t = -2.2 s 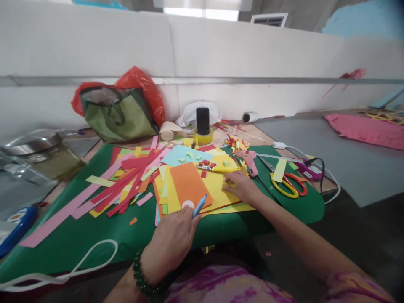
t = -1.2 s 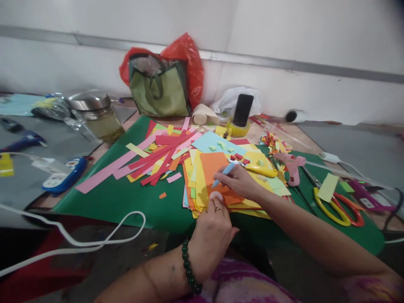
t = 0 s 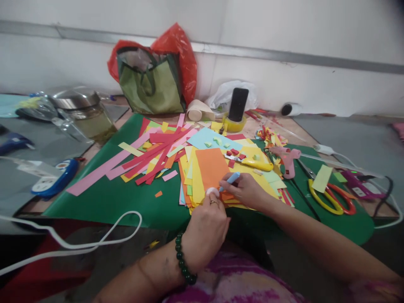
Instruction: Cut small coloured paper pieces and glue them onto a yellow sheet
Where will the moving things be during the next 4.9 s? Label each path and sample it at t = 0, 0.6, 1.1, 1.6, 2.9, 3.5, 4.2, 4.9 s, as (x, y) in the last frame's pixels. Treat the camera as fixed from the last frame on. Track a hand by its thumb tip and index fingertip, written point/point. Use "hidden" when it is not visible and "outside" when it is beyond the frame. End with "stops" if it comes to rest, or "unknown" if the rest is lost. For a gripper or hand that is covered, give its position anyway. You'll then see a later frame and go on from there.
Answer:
light blue pen: (230, 181) (233, 223) (222, 218) (243, 196) (338, 203) (321, 190) (319, 216) (298, 201)
clear pen cap: hidden hidden hidden hidden hidden hidden (272, 184) (278, 201)
left hand: (226, 216)/(220, 195) (204, 191)/(216, 187) (208, 193)/(217, 188) (211, 193)/(214, 190) (243, 184)/(240, 183) (261, 170)/(263, 172) (272, 183)/(267, 178) (286, 207)/(279, 198)
right hand: (219, 182)/(223, 190) (223, 215)/(219, 215) (212, 211)/(211, 210) (230, 194)/(231, 196) (341, 196)/(330, 187) (357, 190)/(331, 188) (338, 218)/(332, 214) (326, 200)/(299, 199)

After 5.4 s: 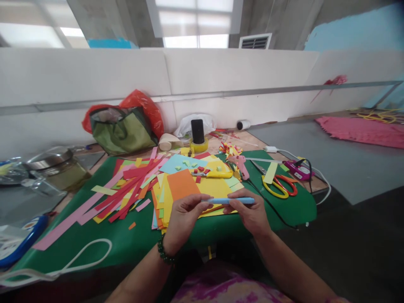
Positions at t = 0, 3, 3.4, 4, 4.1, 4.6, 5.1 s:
light blue pen: (231, 201) (259, 186) stops
orange paper sheet: (184, 187) (184, 187) (184, 193) (199, 205) (211, 207) (198, 160) (197, 174)
left hand: (212, 202)/(210, 198) (160, 192)/(156, 191) (159, 179)/(157, 180) unknown

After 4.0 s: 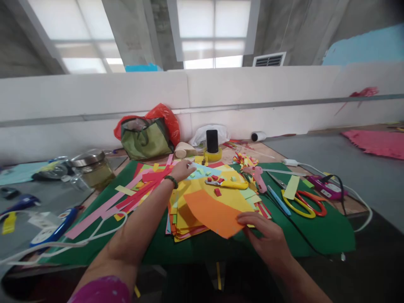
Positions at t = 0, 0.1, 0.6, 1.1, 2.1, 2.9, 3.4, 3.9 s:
orange paper sheet: (215, 212) (228, 214) (216, 166) (212, 181) (197, 166) (198, 184) (195, 216) (197, 221)
yellow and red handled scissors: (297, 199) (297, 199) (297, 199) (297, 199) (297, 196) (283, 228) (266, 265) (266, 265)
right hand: (245, 221)/(237, 223) (258, 226)/(249, 227) (244, 188)/(235, 189) (288, 186)/(286, 184) (302, 201)/(301, 190) unknown

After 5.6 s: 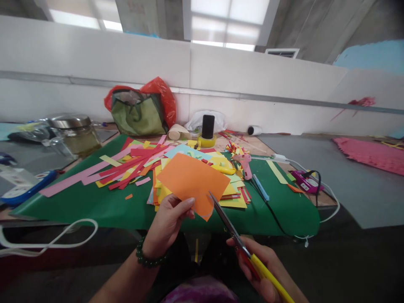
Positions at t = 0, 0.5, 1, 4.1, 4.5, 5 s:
orange paper sheet: (193, 183) (200, 190) (202, 195) (219, 202) (218, 196) (208, 174)
yellow and red handled scissors: (241, 245) (242, 247) hidden (236, 246) (232, 231) (226, 202)
small orange paper circle: hidden hidden hidden (198, 205) (198, 196) (196, 170)
left hand: (198, 199)/(192, 207) (199, 203)/(193, 209) (200, 206)/(199, 202) (204, 216)/(210, 204) (200, 206)/(202, 202) (197, 175)/(198, 173)

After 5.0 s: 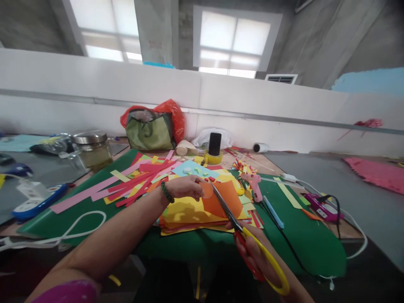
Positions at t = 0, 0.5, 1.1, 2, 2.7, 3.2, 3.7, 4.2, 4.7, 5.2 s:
orange paper sheet: (223, 199) (211, 191) (203, 194) (212, 194) (198, 201) stops
yellow and red handled scissors: (239, 229) (229, 220) (227, 221) (233, 221) (229, 212) (224, 215) (222, 214) (224, 217) (231, 218) (271, 214)
small orange paper circle: (206, 190) (202, 188) (201, 188) (200, 186) (200, 181) (200, 185) (202, 188) (200, 188) (196, 190) (195, 172)
left hand: (207, 196)/(208, 193) (203, 192)/(201, 194) (204, 193)/(201, 195) (202, 194)/(201, 193) (200, 186)/(197, 190) (200, 190)/(202, 191) (202, 192)/(203, 194) (199, 193)/(201, 195) (194, 193)/(198, 193) (195, 173)/(195, 175)
right hand: (245, 234)/(228, 230) (239, 232)/(223, 224) (236, 230)/(222, 225) (240, 228)/(226, 222) (236, 220)/(224, 213) (230, 225)/(218, 216) (230, 224)/(218, 217) (231, 227)/(220, 220) (236, 227)/(226, 218) unknown

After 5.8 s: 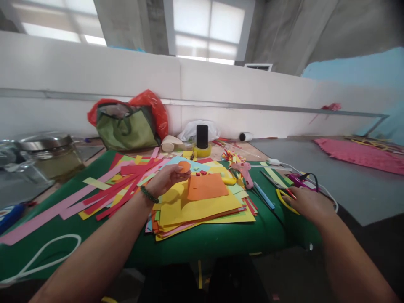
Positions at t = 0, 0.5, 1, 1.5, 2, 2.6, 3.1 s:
orange paper sheet: (207, 187) (207, 170) (256, 97) (265, 152) (260, 167) stops
small orange paper circle: (184, 167) (182, 165) (168, 157) (181, 165) (185, 165) (190, 178) (194, 180)
left hand: (183, 168)/(184, 169) (181, 168)/(185, 168) (167, 158)/(171, 155) (179, 165)/(183, 165) (185, 166)/(185, 169) (194, 177)/(191, 181) (196, 180)/(196, 177)
right hand: (279, 193)/(282, 191) (199, 187)/(200, 190) (280, 87)/(282, 90) (279, 147)/(279, 154) (266, 188)/(256, 190) (194, 176)/(194, 170) (205, 165)/(211, 174)

